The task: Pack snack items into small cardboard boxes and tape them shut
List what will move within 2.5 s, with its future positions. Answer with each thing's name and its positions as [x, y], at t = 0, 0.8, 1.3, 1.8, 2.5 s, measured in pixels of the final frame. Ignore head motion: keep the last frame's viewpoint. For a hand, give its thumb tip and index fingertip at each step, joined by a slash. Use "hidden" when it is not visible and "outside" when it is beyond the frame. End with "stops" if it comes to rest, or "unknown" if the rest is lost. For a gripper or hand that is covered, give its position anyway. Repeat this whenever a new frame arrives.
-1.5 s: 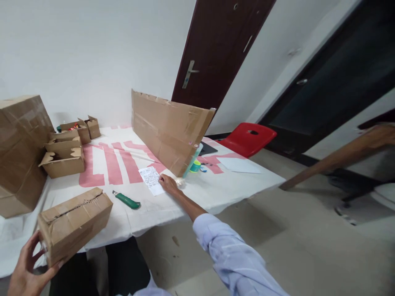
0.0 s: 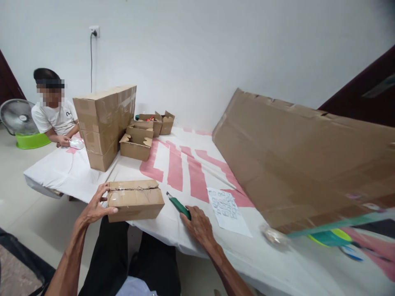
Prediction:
green utility knife: [180, 206] [146, 192] [130, 185] [180, 177] [176, 204]
left hand: [117, 209]/[114, 191] [119, 211]/[116, 190] [119, 210]/[117, 189] [117, 207]/[114, 187] [119, 209]/[113, 176]
right hand: [184, 213]/[183, 209] [150, 192]/[145, 191] [128, 186]/[132, 187] [174, 179]/[182, 182] [175, 196]/[173, 193]

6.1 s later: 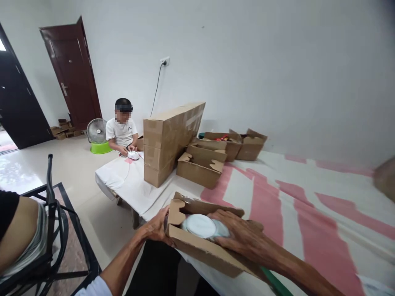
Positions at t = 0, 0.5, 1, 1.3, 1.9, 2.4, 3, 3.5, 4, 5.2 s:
small brown cardboard box: [210, 243] [212, 231] stops
green utility knife: [276, 283] [276, 283] [276, 283] [276, 283] [276, 283] [276, 283] [276, 283] [276, 283] hidden [285, 265]
white and teal soft packet: [204, 226] [232, 205] [208, 173] [202, 177] [214, 154] [234, 140] [226, 150] [208, 177] [196, 186] [196, 168]
left hand: [177, 253]/[177, 204] [172, 217]/[173, 193] [189, 170]/[178, 154] [195, 179]/[186, 164] [206, 165]/[191, 139] [225, 155]/[205, 121] [220, 156]/[210, 141] [202, 181]/[199, 172] [188, 189]/[189, 174] [199, 176]/[194, 179]
right hand: [214, 234]/[205, 220] [250, 210]/[238, 194] [256, 184]/[236, 166] [231, 178]/[219, 175] [257, 153]/[236, 143] [305, 137]/[265, 122] [260, 151]/[237, 152] [227, 186]/[221, 183] [212, 198]/[208, 183] [285, 280]/[276, 259]

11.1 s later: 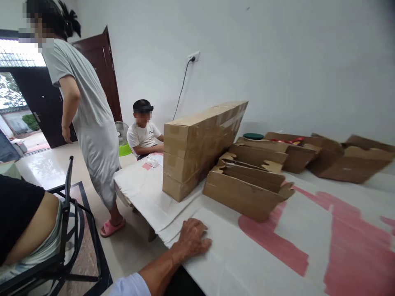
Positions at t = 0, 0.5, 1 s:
left hand: [210, 244]/[210, 232] [192, 248]/[187, 229] [177, 244]/[176, 228]

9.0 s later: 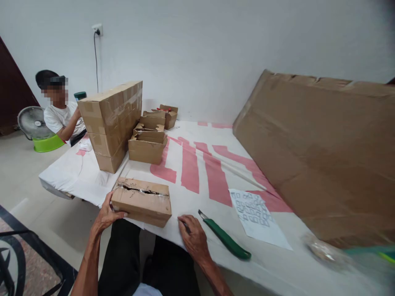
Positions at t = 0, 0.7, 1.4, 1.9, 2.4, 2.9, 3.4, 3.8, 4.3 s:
green utility knife: [225, 238] [225, 238] [225, 238] [225, 238] [225, 238] [225, 238] [222, 231] [209, 223] [217, 234]
small cardboard box with torn seam: [141, 201] [142, 200] [142, 200] [157, 202] [161, 203] [159, 204] [149, 200] [143, 197] [147, 198]
left hand: [126, 213]/[118, 191] [126, 212]/[123, 186] [127, 213]/[123, 187] [138, 217]/[126, 184] [140, 221]/[132, 186] [136, 222]/[129, 189] [129, 216]/[121, 188] [124, 214]/[115, 188] [132, 217]/[119, 187]
right hand: [181, 221]/[177, 220] [182, 220]/[177, 219] [182, 219]/[176, 219] [182, 220]/[179, 220] [185, 221]/[180, 220] [184, 220]/[181, 222] [200, 217]/[200, 211] [202, 219]/[198, 214] [173, 210]/[172, 199]

